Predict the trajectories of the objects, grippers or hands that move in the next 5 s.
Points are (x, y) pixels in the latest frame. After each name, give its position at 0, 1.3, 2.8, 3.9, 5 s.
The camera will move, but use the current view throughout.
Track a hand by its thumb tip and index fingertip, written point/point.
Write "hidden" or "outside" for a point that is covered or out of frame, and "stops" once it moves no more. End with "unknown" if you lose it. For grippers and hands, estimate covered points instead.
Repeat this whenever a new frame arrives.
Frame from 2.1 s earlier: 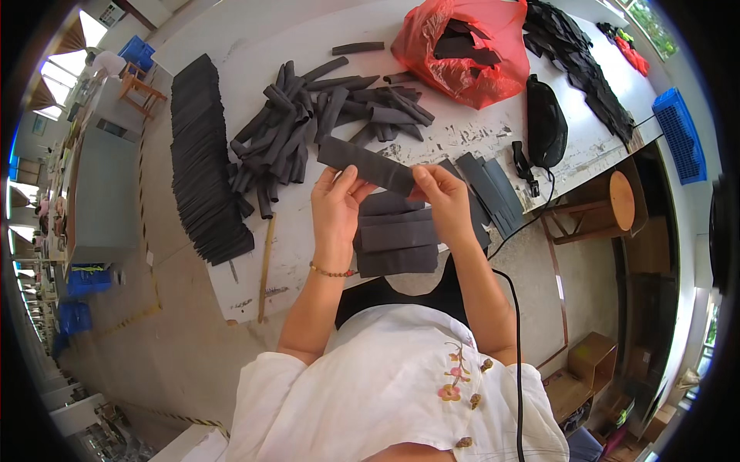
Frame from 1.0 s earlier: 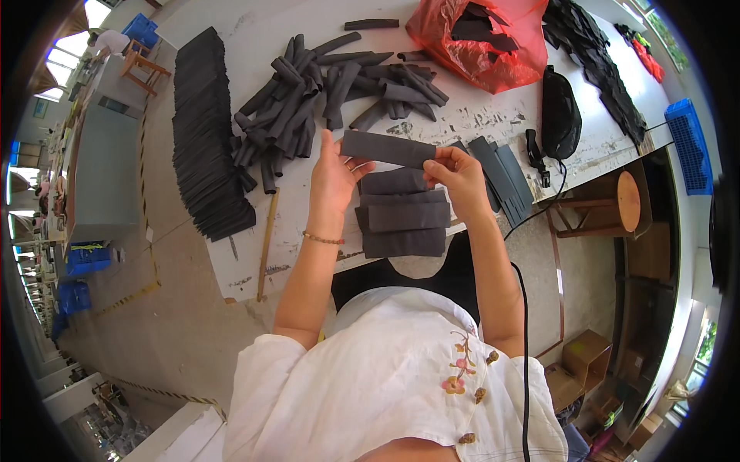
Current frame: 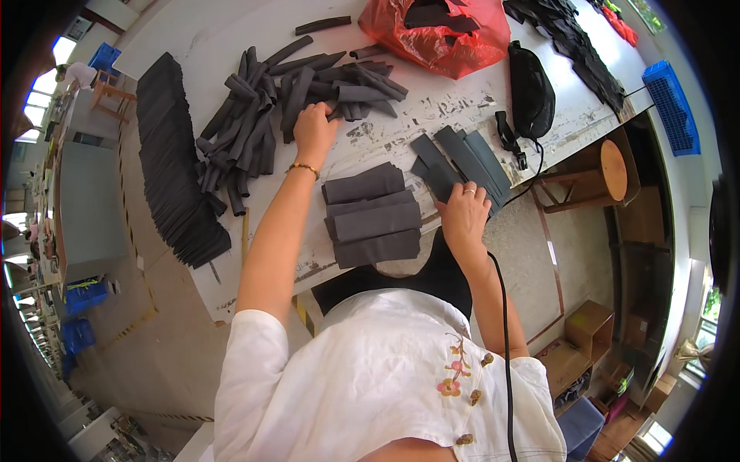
dark gray fabric sleeve: (334, 112) (289, 139) (250, 179) (240, 190) (237, 187)
flat dark insert strip: (438, 176) (379, 171) (370, 180) hidden hidden
left hand: (338, 115)/(326, 108) (311, 122)/(315, 119) (349, 147)/(366, 139) (316, 143)/(339, 131) (298, 141)/(323, 121)
right hand: (442, 203)/(458, 192) (382, 193)/(395, 156) (371, 193)/(366, 171) (364, 186)/(365, 178) (367, 154)/(373, 146)

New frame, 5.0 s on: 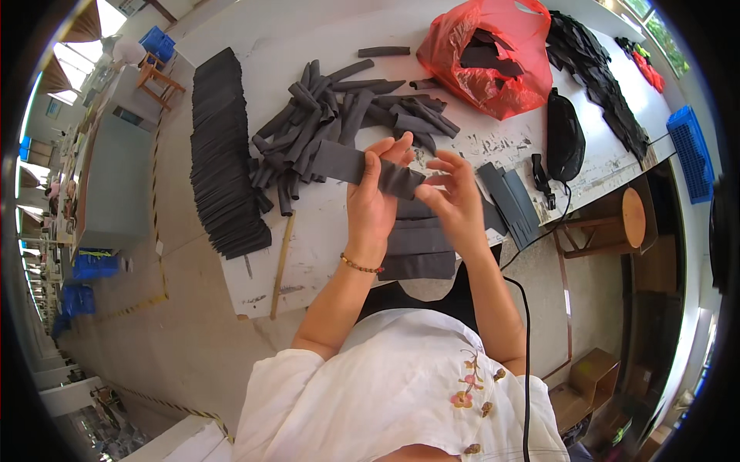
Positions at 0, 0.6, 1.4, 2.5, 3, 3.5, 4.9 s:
dark gray fabric sleeve: (363, 169) (376, 172) (396, 166) (404, 186) (407, 187) (405, 187) (421, 207)
left hand: (368, 154)/(390, 141) (372, 155)/(395, 147) (369, 165)/(375, 166) (376, 167)/(383, 175) (382, 172)/(388, 188) (391, 183)/(396, 196) (352, 110)/(350, 115)
right hand: (425, 177)/(429, 171) (407, 198)/(409, 212) (435, 198)/(431, 187) (444, 199)/(438, 196) (448, 195)/(443, 192) (444, 193)/(440, 190) (480, 224)/(481, 223)

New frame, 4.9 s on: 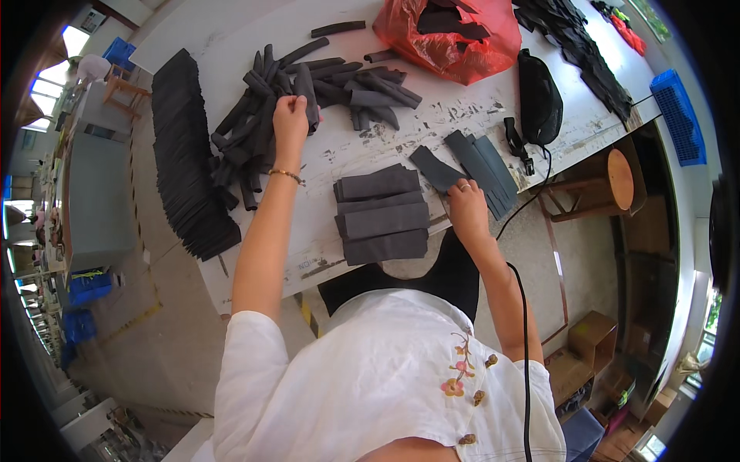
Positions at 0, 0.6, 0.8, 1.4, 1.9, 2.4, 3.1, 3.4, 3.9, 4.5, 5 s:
dark gray fabric sleeve: (305, 94) (327, 138) (386, 117) (404, 123) (351, 141) (334, 143) (327, 148) (324, 147) (324, 148) (329, 151) (307, 147)
flat dark insert strip: (438, 170) (448, 154) (452, 155) (428, 137) (429, 159) (433, 171) (413, 159) (403, 150) (394, 173) (376, 161) (369, 166)
left hand: (306, 93)/(305, 99) (332, 134)/(337, 135) (416, 143)/(404, 130) (419, 145)/(412, 145) (351, 138)/(369, 131) (351, 143)/(350, 125) (341, 144)/(342, 131) (332, 142)/(340, 133) (328, 142)/(338, 135) (336, 145)/(346, 135) (343, 152)/(341, 130)
right hand: (453, 196)/(454, 194) (461, 168)/(469, 160) (464, 172)/(475, 166) (470, 169)/(478, 164) (436, 158)/(443, 154) (397, 181)/(409, 160) (385, 156)/(382, 146) (393, 164)/(402, 138) (393, 194)/(396, 152) (396, 173)/(391, 152) (378, 177)/(374, 145)

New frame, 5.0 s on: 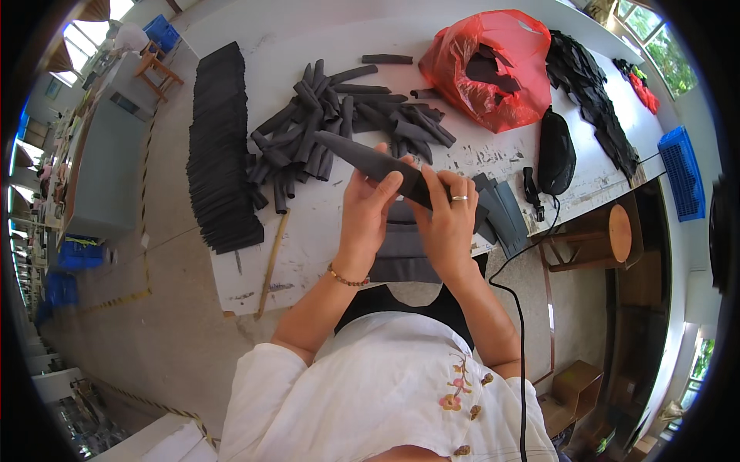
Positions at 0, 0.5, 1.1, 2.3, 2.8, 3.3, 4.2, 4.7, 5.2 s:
dark gray fabric sleeve: (365, 161) (359, 170) (370, 178) (363, 173) (375, 185) (383, 182) (407, 211) stops
dark gray fabric sleeve: hidden hidden hidden (416, 131) (416, 131) (416, 131) (418, 128) (414, 125) (397, 148)
flat dark insert strip: (419, 188) (408, 201) hidden hidden hidden hidden hidden hidden hidden
flat dark insert strip: hidden hidden hidden (482, 222) (482, 222) (482, 222) (466, 211) (464, 209) (478, 190)
left hand: (395, 172)/(392, 153) (394, 169)/(409, 166) (371, 156)/(386, 146) (362, 153)/(387, 140) (339, 163)/(348, 158) (349, 159)/(357, 157) (421, 135)/(423, 128) (411, 122)/(412, 128) (398, 147)/(402, 144)
right hand: (418, 201)/(423, 172) (413, 217)/(420, 197) (418, 217)/(424, 208) (414, 196)/(418, 193) (419, 188)/(424, 189) (412, 203)/(417, 193) (470, 220)/(476, 213) (466, 228)/(469, 223) (480, 195)/(490, 182)

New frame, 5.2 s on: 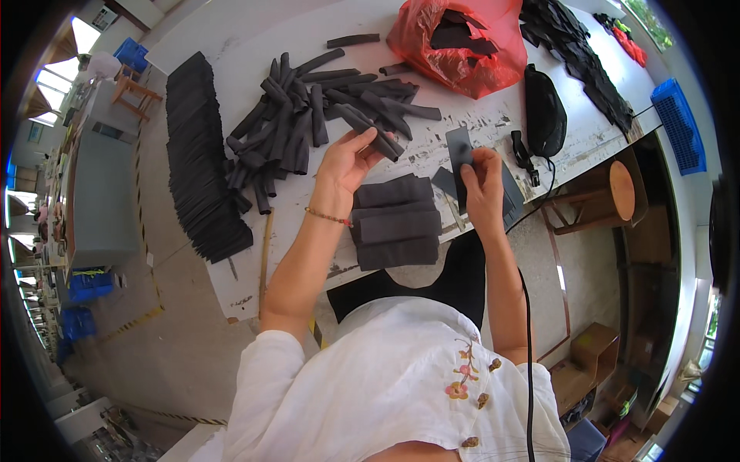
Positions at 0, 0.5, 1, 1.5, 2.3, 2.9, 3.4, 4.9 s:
dark gray fabric sleeve: (370, 131) (363, 137) (367, 136) (350, 135) (340, 140) (349, 147) (338, 150) (348, 158)
flat dark insert strip: (460, 162) (423, 174) (407, 161) (403, 158) (399, 172) (395, 181) hidden hidden
left hand: (370, 129)/(375, 125) (365, 133)/(374, 130) (367, 132)/(370, 130) (378, 142)/(364, 127) (377, 143)/(383, 132) (381, 145)/(396, 143) (362, 139)/(376, 134) (352, 146)/(371, 136)
right hand: (464, 167)/(473, 152) (426, 186)/(433, 163) (422, 176)/(420, 157) (409, 172)/(411, 146) (408, 191)/(415, 167) (395, 193)/(398, 175) (406, 192)/(411, 181) (399, 189)/(402, 183)

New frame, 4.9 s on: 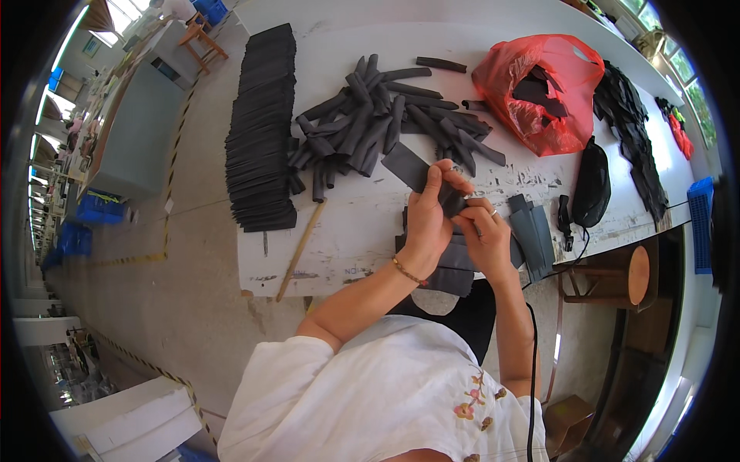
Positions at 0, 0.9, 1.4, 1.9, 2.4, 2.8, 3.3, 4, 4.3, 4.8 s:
dark gray fabric sleeve: (421, 177) (416, 169) (415, 174) (405, 166) (428, 166) (432, 177) (444, 213) (437, 219) stops
dark gray fabric sleeve: hidden hidden hidden hidden hidden hidden (417, 128) (429, 124) (417, 132) (411, 146)
flat dark insert strip: hidden (518, 243) (518, 243) (518, 243) (518, 243) hidden hidden (493, 234) (493, 231) (489, 197)
left hand: (432, 167)/(449, 163) (422, 158)/(444, 154) (421, 157)/(441, 152) (409, 149)/(429, 144) (412, 152)/(434, 148) (407, 166)/(415, 174) (413, 198)/(407, 197) (427, 125)/(422, 133) (409, 132)/(411, 131) (408, 141)/(413, 146)
right hand: (458, 219)/(463, 215) (452, 203)/(456, 205) (478, 194)/(474, 197) (440, 205)/(441, 217) (463, 203)/(464, 190) (490, 196)/(488, 184) (479, 205)/(479, 207) (496, 249)/(504, 243) (502, 246)/(505, 243) (480, 210)/(496, 204)

